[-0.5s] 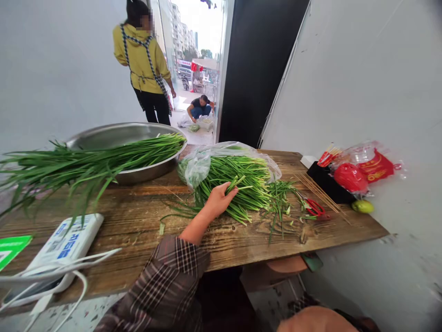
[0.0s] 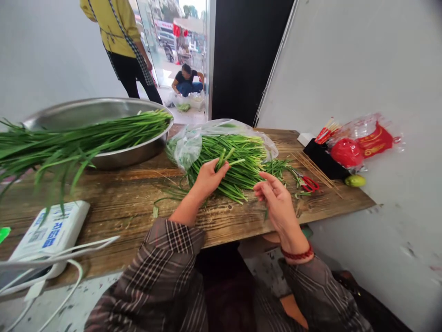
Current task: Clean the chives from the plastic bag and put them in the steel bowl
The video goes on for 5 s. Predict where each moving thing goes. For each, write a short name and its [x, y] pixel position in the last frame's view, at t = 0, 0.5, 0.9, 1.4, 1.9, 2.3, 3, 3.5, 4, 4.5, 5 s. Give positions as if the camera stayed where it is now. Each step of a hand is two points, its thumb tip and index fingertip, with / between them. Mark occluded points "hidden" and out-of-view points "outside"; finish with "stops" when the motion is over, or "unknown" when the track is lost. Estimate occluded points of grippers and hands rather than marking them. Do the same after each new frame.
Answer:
small bunch of chives: [217, 169] [177, 152] [205, 158] [219, 172] [217, 169] [216, 170] [216, 166] [215, 168] [219, 169] [220, 170] [218, 166]
left hand: [228, 164]/[226, 169] [189, 145]/[189, 143] [215, 155]/[213, 156] [230, 171]/[227, 177] [228, 167]/[224, 173] [227, 167]/[223, 173] [226, 166]/[220, 173] [226, 166]/[222, 174] [230, 170]/[224, 178] [229, 170]/[225, 177] [226, 165]/[222, 172]
right hand: [260, 184]/[258, 177] [247, 201]/[246, 195] [265, 190]/[263, 189] [270, 162]/[269, 160] [239, 170]/[249, 154] [249, 171]/[260, 154] [282, 177]/[287, 164] [277, 175]/[276, 159] [259, 162]/[255, 161] [281, 167]/[278, 166] [265, 171]/[263, 173]

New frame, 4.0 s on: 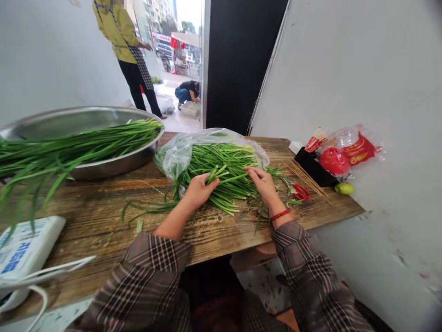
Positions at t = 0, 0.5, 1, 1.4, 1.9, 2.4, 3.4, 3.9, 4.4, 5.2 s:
small bunch of chives: [209, 179] [210, 180] [208, 176] [217, 186] [214, 182] [210, 177] [218, 188] [218, 184] [205, 174] [218, 188]
left hand: [220, 180]/[214, 188] [220, 180]/[215, 187] [216, 175]/[212, 182] [222, 184]/[228, 179] [219, 183]/[218, 183] [220, 176]/[218, 182] [228, 190]/[226, 196] [226, 185]/[224, 188] [213, 172]/[212, 177] [228, 190]/[226, 194]
right hand: [250, 172]/[246, 170] [272, 176]/[270, 175] [255, 181]/[254, 183] [239, 189]/[238, 192] [252, 184]/[248, 193] [245, 201]/[243, 205] [230, 189]/[236, 173] [250, 185]/[246, 183] [237, 213]/[236, 210] [242, 183]/[242, 189]

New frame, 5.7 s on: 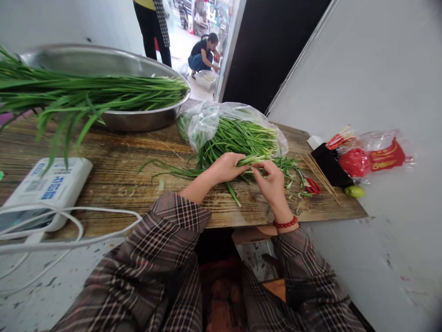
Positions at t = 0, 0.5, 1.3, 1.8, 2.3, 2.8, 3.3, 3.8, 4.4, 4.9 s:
right hand: [252, 168]/[251, 169] [264, 166]/[265, 164] [258, 169]/[263, 156] [256, 170]/[262, 155] [265, 171]/[265, 161] [265, 171]/[265, 163] [276, 170]/[273, 175] [253, 173]/[252, 169] [271, 165]/[268, 170] [271, 162]/[264, 167]

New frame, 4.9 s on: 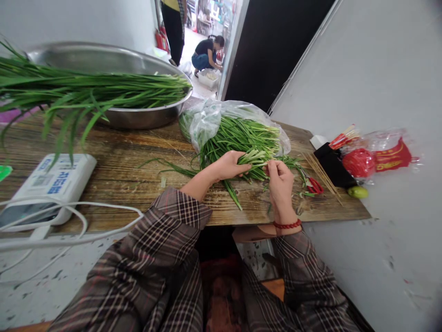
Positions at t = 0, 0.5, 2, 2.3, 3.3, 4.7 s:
small bunch of chives: [241, 160] [239, 156] [240, 156] [241, 157] [241, 158] [233, 152]
left hand: [253, 168]/[250, 169] [254, 164]/[254, 160] [255, 162]/[250, 163] [255, 164]/[255, 161] [255, 166]/[253, 168] [252, 153]/[245, 159]
right hand: [272, 161]/[265, 166] [250, 166]/[253, 167] [268, 163]/[267, 159] [273, 159]/[270, 162] [269, 181]/[265, 186] [255, 135]/[249, 133]

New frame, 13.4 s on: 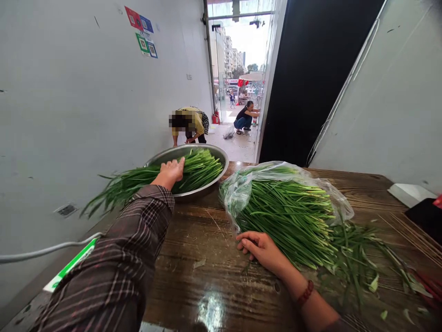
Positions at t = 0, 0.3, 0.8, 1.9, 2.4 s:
left hand: [180, 170]/[182, 157] [185, 173]/[187, 156] [257, 183]/[255, 171] [277, 231]/[279, 226] [290, 248]/[295, 245]
right hand: [240, 242]/[235, 242] [239, 240]/[234, 240] [240, 242]/[234, 243] [307, 268]/[301, 262] [312, 270]/[306, 267]

